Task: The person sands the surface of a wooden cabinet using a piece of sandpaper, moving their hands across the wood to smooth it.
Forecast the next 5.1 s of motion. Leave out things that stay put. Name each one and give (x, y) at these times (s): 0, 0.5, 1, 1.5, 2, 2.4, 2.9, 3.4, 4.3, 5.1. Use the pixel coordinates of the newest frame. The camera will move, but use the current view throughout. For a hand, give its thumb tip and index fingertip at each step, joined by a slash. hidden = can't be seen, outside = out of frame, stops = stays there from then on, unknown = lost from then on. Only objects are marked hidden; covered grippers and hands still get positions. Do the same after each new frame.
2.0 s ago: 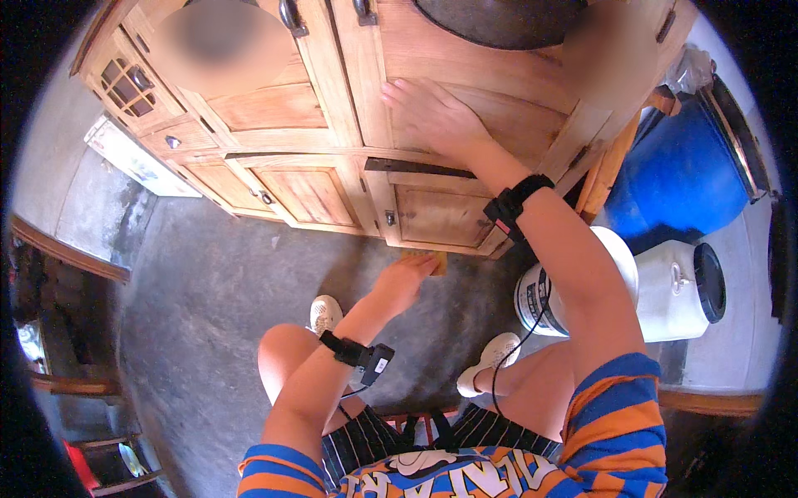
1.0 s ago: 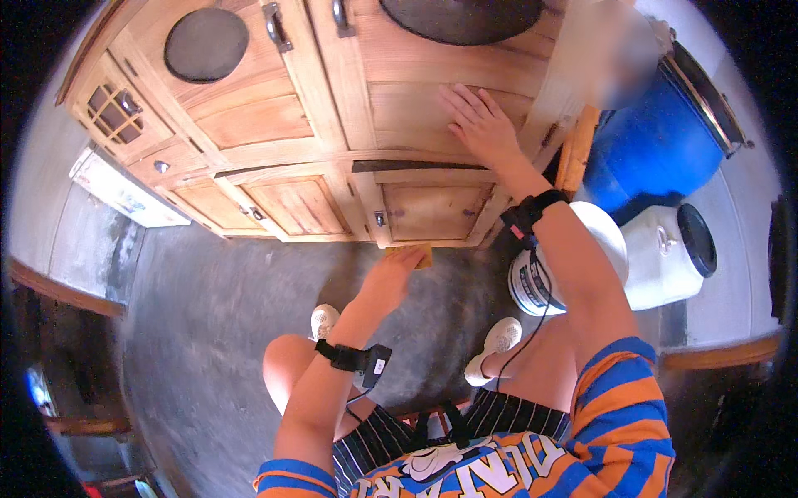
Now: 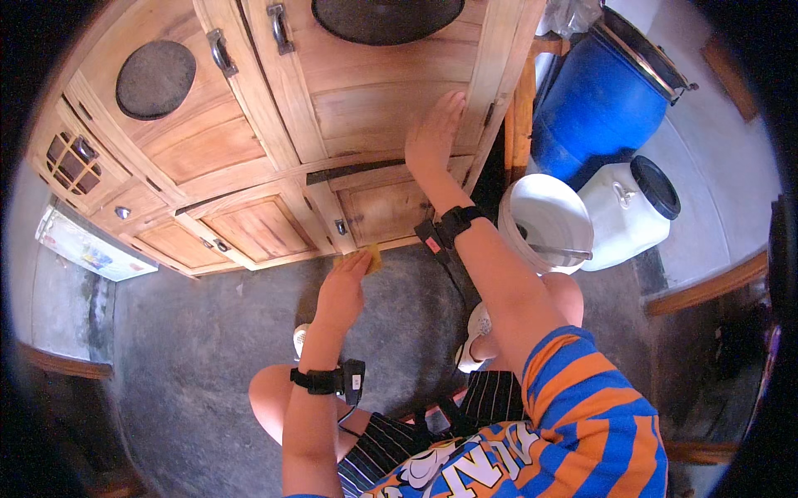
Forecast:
right hand: (411, 116)/(449, 94) (414, 120)/(446, 93) (432, 149)/(446, 117) (424, 119)/(441, 91) (340, 135)/(351, 96) (351, 142)/(333, 114) (401, 148)/(379, 127) (427, 159)/(427, 124) (446, 148)/(450, 130) (416, 129)/(417, 97)

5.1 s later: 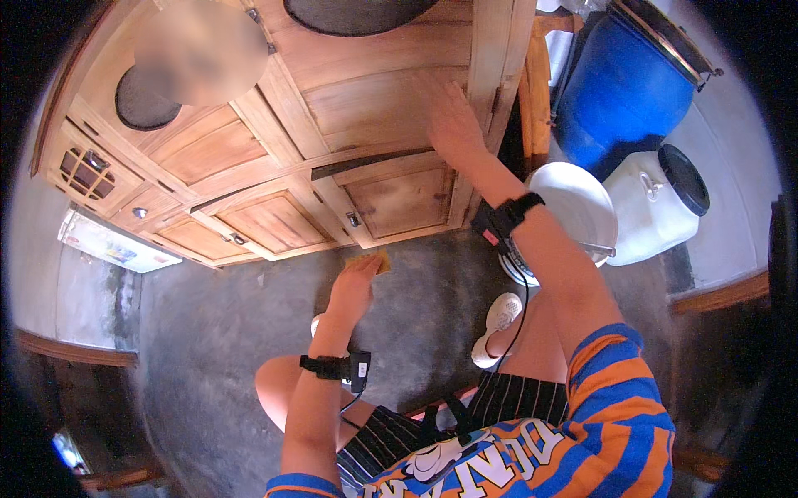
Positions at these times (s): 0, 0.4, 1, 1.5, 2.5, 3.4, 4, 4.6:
folded yellow sandpaper: (375, 261) (378, 261) (374, 261) (377, 258) (345, 135) (373, 180) (350, 181) (340, 137)
left hand: (366, 280)/(377, 257) (368, 282)/(382, 257) (363, 283)/(377, 257) (367, 279)/(380, 255) (352, 157)/(329, 126) (382, 185)/(369, 172) (356, 186)/(348, 173) (350, 148)/(332, 126)
right hand: (420, 119)/(418, 86) (377, 131)/(353, 103) (364, 150)/(334, 136) (349, 165)/(330, 139) (418, 196)/(405, 191) (403, 166)/(391, 155) (387, 181)/(373, 177) (394, 173)/(384, 172)

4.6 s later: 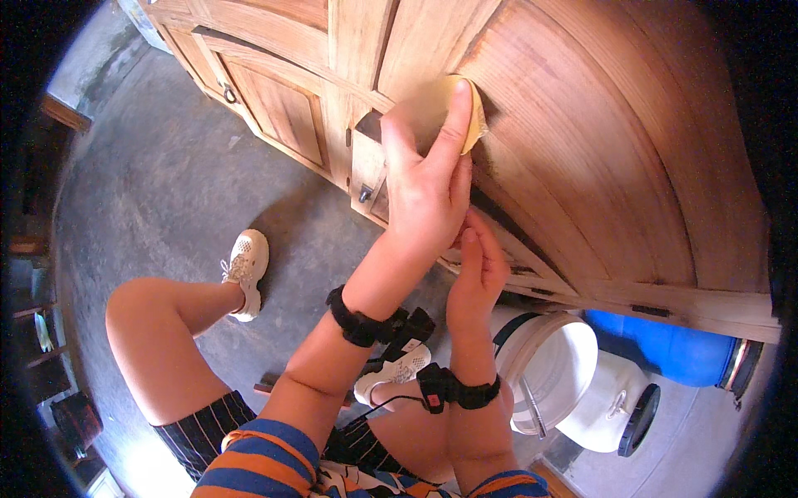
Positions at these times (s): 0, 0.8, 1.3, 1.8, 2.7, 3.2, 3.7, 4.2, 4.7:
folded yellow sandpaper: (464, 115) (474, 112) (466, 118) (476, 109) (474, 111) (457, 122) (472, 109) (362, 187) (347, 198)
left hand: (458, 140)/(473, 90) (431, 140)/(474, 87) (426, 142)/(467, 96) (435, 132)/(475, 89) (436, 128)/(474, 87) (428, 133)/(462, 97) (437, 125)/(475, 85) (342, 208)/(366, 168) (330, 222)/(351, 178)
right hand: (471, 229)/(460, 207) (465, 230)/(452, 208) (464, 232)/(451, 209) (471, 235)/(460, 210) (478, 242)/(465, 220) (476, 244)/(462, 221) (477, 243)/(464, 222) (463, 153)/(451, 104) (480, 150)/(455, 101)

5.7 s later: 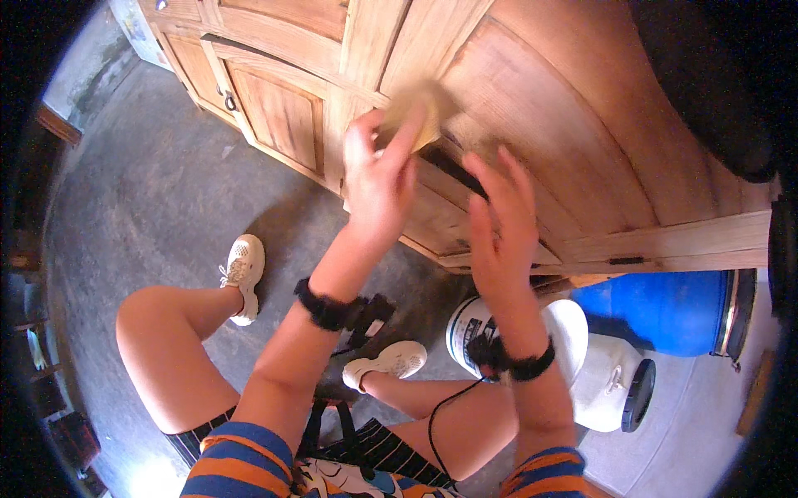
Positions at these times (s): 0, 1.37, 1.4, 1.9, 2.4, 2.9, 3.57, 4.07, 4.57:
folded yellow sandpaper: (414, 121) (440, 108) (435, 115) (447, 101) (431, 112) (450, 104) (434, 112) (446, 94) (421, 118)
left hand: (399, 152)/(422, 107) (413, 130)/(447, 91) (409, 132)/(442, 95) (417, 121)/(451, 83) (410, 130)/(438, 90) (419, 124)/(455, 87) (408, 132)/(443, 88) (414, 121)/(448, 76) (399, 138)/(427, 100)
right hand: (476, 197)/(475, 158) (463, 260)/(451, 241) (463, 260)/(451, 241) (461, 263)/(448, 245) stops

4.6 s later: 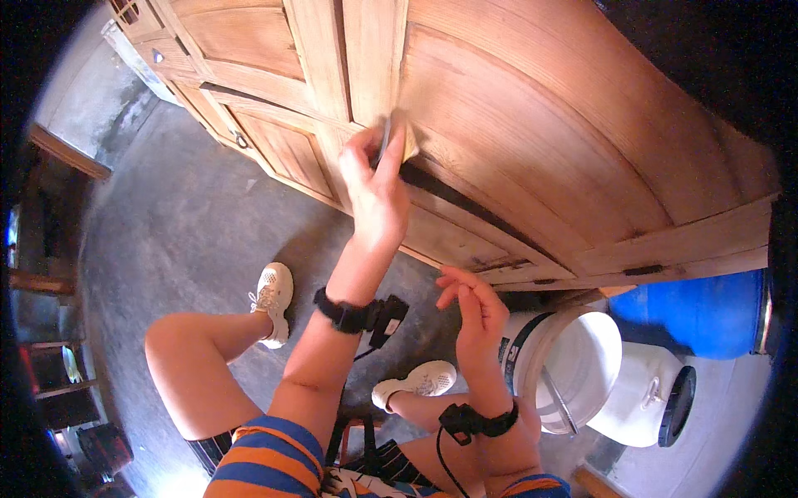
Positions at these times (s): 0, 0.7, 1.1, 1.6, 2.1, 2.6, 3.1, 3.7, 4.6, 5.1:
folded yellow sandpaper: (398, 141) (515, 276) (501, 282) (496, 279) (502, 279) (500, 278) (506, 275) (519, 281) (540, 296) (556, 310)
left hand: (381, 164)/(399, 122) (453, 202)/(431, 150) (474, 174)/(433, 112) (482, 176)/(448, 114) (467, 195)/(471, 148) (445, 156)/(429, 108) (468, 158)/(440, 94) (516, 152)/(476, 74) (534, 151)/(518, 80) (484, 137)/(424, 75)
right hand: (461, 288)/(445, 271) (494, 293)/(509, 275) (484, 280)/(497, 253) (505, 285)/(504, 244) (515, 291)/(511, 240) (516, 287)/(506, 238) (503, 279)/(509, 236) (531, 290)/(520, 239) (559, 313)/(545, 250) (574, 325)/(563, 259)

